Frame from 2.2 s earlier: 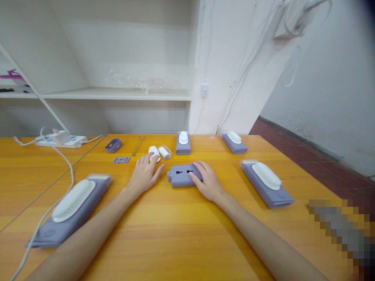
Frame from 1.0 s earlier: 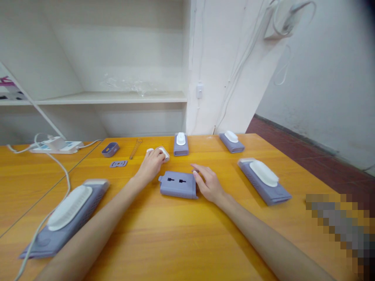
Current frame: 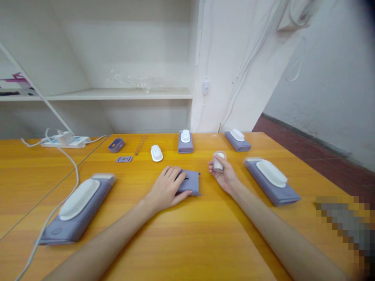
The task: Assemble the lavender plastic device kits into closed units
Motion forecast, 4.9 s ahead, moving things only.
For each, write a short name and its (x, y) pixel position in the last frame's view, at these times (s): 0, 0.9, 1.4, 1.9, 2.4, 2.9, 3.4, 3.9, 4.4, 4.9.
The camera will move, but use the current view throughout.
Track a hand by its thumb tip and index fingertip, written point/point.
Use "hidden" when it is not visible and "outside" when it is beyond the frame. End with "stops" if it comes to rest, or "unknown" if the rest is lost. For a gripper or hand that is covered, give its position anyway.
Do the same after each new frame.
lavender plastic device body: (183, 183) (181, 181) (181, 180) (181, 180) (180, 179) stops
small white end piece: (219, 163) (223, 162) (219, 164) (221, 161) (220, 163) (199, 177) (198, 178) (196, 174) stops
left hand: (191, 191)/(188, 177) (188, 192)/(185, 176) (188, 192)/(185, 176) (188, 192)/(185, 175) (188, 192)/(181, 171) (186, 192)/(180, 168) (186, 192)/(181, 168) (184, 188)/(178, 166) stops
right hand: (216, 155)/(215, 157) (225, 154)/(217, 157) (220, 155)/(214, 156) (212, 160)/(218, 150) (219, 161)/(216, 154) (199, 169)/(197, 166) (197, 170)/(196, 166) (188, 189)/(192, 164) stops

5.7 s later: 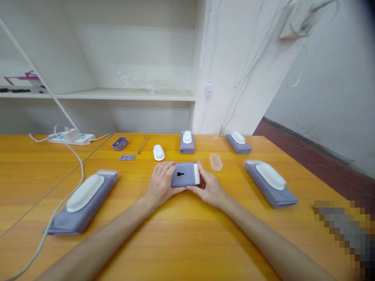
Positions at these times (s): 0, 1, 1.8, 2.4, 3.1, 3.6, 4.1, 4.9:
lavender plastic device body: (180, 175) (179, 173) (175, 167) (184, 178) (186, 180) (187, 180) (187, 180) (183, 180)
small white end piece: (196, 173) (195, 169) (189, 161) (201, 179) (202, 175) hidden hidden hidden
clear plastic cap: (216, 162) (215, 161) (199, 177) (202, 178) (203, 177) hidden hidden hidden
left hand: (184, 186)/(178, 166) (184, 186)/(174, 164) (181, 177)/(167, 158) (187, 192)/(184, 171) (190, 193)/(186, 171) (193, 194)/(187, 172) (193, 193)/(185, 173) (168, 163)/(168, 156)
right hand: (189, 188)/(197, 159) (209, 165)/(223, 154) (203, 171)/(204, 156) (199, 169)/(197, 163) (196, 171)/(197, 168) (197, 172)/(195, 169) (198, 172)/(196, 169) (193, 178)/(189, 171)

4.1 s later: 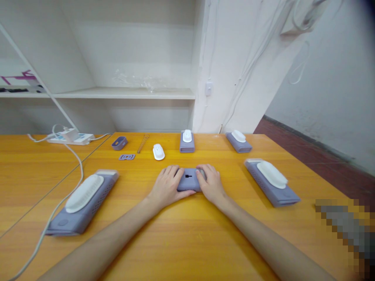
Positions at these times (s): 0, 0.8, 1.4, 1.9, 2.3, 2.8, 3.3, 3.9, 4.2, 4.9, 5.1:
lavender plastic device body: (187, 180) (183, 179) (183, 178) (186, 184) (186, 184) (186, 184) (186, 184) (186, 184) (187, 183) (190, 173) (190, 172)
white oval brush attachment: (159, 151) (159, 151) (160, 158) (187, 174) (185, 173) (184, 173) (183, 173) (183, 173) (184, 172) (188, 164) (188, 163)
left hand: (193, 192)/(185, 173) (168, 162)/(167, 156) (166, 160)/(160, 159) (185, 182)/(185, 170) (183, 179)/(186, 169) (184, 180)/(183, 166) (175, 178)/(178, 164) (180, 177)/(177, 165) (182, 176)/(177, 163) (187, 178)/(178, 161) (185, 177)/(177, 164)
right hand: (198, 171)/(196, 168) (193, 178)/(189, 171) (193, 177)/(190, 170) (197, 176)/(193, 166) (197, 179)/(191, 166) (197, 176)/(193, 163) (198, 175)/(193, 164) (196, 177)/(192, 165) (193, 178)/(192, 165) (200, 168)/(200, 162) (199, 169)/(199, 161)

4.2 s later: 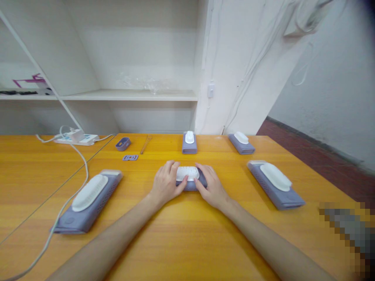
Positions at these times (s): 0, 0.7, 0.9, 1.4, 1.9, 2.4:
lavender plastic device body: (190, 184) (193, 174) (192, 173) (191, 171) (191, 171) (188, 171)
white oval brush attachment: (187, 173) (191, 165) (191, 164) (190, 161) (190, 162) (185, 162)
right hand: (196, 179)/(195, 166) (203, 169)/(202, 163) (201, 170)/(201, 162) (197, 175)/(201, 161) stops

